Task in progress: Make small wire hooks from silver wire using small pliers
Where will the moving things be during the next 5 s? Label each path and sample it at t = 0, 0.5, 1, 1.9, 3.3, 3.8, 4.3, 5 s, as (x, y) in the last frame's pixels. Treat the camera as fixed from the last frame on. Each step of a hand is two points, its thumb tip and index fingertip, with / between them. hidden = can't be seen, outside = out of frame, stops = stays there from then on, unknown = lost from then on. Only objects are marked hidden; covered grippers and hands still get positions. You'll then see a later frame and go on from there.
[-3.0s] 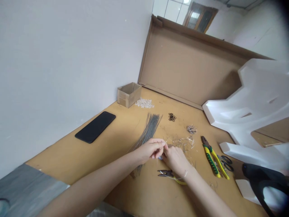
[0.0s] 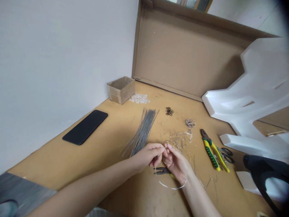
curved silver wire: (165, 186) (165, 186) (165, 186) (165, 184) (160, 161) stops
left hand: (164, 148)/(166, 156) (164, 148)/(166, 156) (164, 148)/(165, 156) (165, 147)/(166, 156) (152, 130)/(155, 136) stops
right hand: (168, 145)/(165, 146) (168, 146)/(165, 146) (168, 146)/(165, 145) (168, 146)/(165, 147) (160, 150)/(158, 153) (161, 151)/(158, 152) (161, 152)/(155, 154) (159, 150)/(157, 153)

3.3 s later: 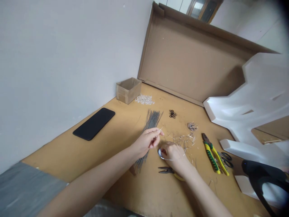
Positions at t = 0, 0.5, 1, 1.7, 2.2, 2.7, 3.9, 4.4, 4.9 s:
curved silver wire: (168, 160) (169, 160) (169, 160) (168, 161) (170, 179) (170, 181) (169, 178) (170, 167) (169, 169)
left hand: (161, 130)/(163, 136) (161, 131)/(163, 136) (161, 131)/(163, 137) (162, 132)/(163, 137) (170, 146)/(171, 153) (170, 147)/(172, 155) (170, 145)/(171, 153) (165, 136)/(166, 143) (165, 137)/(168, 144)
right hand: (165, 150)/(163, 153) (166, 151)/(162, 152) (166, 152)/(160, 153) (164, 150)/(162, 153) (173, 143)/(170, 145) (173, 144)/(170, 146) (173, 145)/(170, 144) (169, 149)/(167, 150) (166, 152)/(162, 153)

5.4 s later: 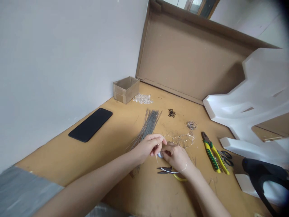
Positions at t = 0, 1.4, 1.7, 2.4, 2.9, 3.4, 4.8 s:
curved silver wire: (167, 171) (169, 183) (168, 182) (168, 183) (167, 182) (168, 181) (172, 179)
left hand: (163, 138)/(166, 145) (170, 148)/(171, 156) (170, 148)/(171, 156) (169, 148)/(171, 156) (169, 148)/(171, 156) (169, 147)/(170, 155) (172, 148)/(171, 156)
right hand: (165, 153)/(160, 154) (173, 146)/(170, 146) (173, 146)/(169, 147) (173, 146)/(169, 145) (172, 146)/(169, 145) (172, 146)/(169, 144) (172, 147)/(171, 147)

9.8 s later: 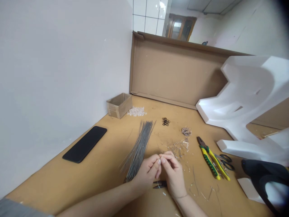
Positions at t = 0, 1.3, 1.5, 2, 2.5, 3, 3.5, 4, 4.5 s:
curved silver wire: (164, 194) (162, 195) (161, 197) (162, 196) (161, 196) (160, 196) (158, 184) stops
left hand: (162, 160)/(158, 174) (162, 160)/(163, 168) (163, 160)/(163, 169) (162, 159)/(163, 167) (162, 159)/(163, 167) (162, 159)/(164, 168) (153, 148)/(156, 154) stops
right hand: (162, 159)/(159, 159) (165, 155)/(161, 155) (165, 155)/(161, 156) (164, 155)/(160, 156) (164, 156)/(160, 156) (164, 155)/(160, 156) (162, 160)/(161, 162) (160, 164)/(157, 165) (160, 166)/(157, 170)

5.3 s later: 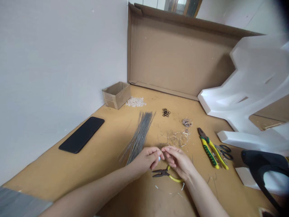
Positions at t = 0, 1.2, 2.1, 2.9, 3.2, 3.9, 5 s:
curved silver wire: (163, 191) (159, 176) (164, 181) (166, 176) stops
small round white cap: (159, 159) (156, 157) (162, 149) stops
left hand: (163, 152)/(164, 160) (155, 142)/(158, 149) (160, 149)/(161, 157) stops
right hand: (166, 148)/(163, 151) (158, 161)/(153, 149) (161, 152)/(161, 144) stops

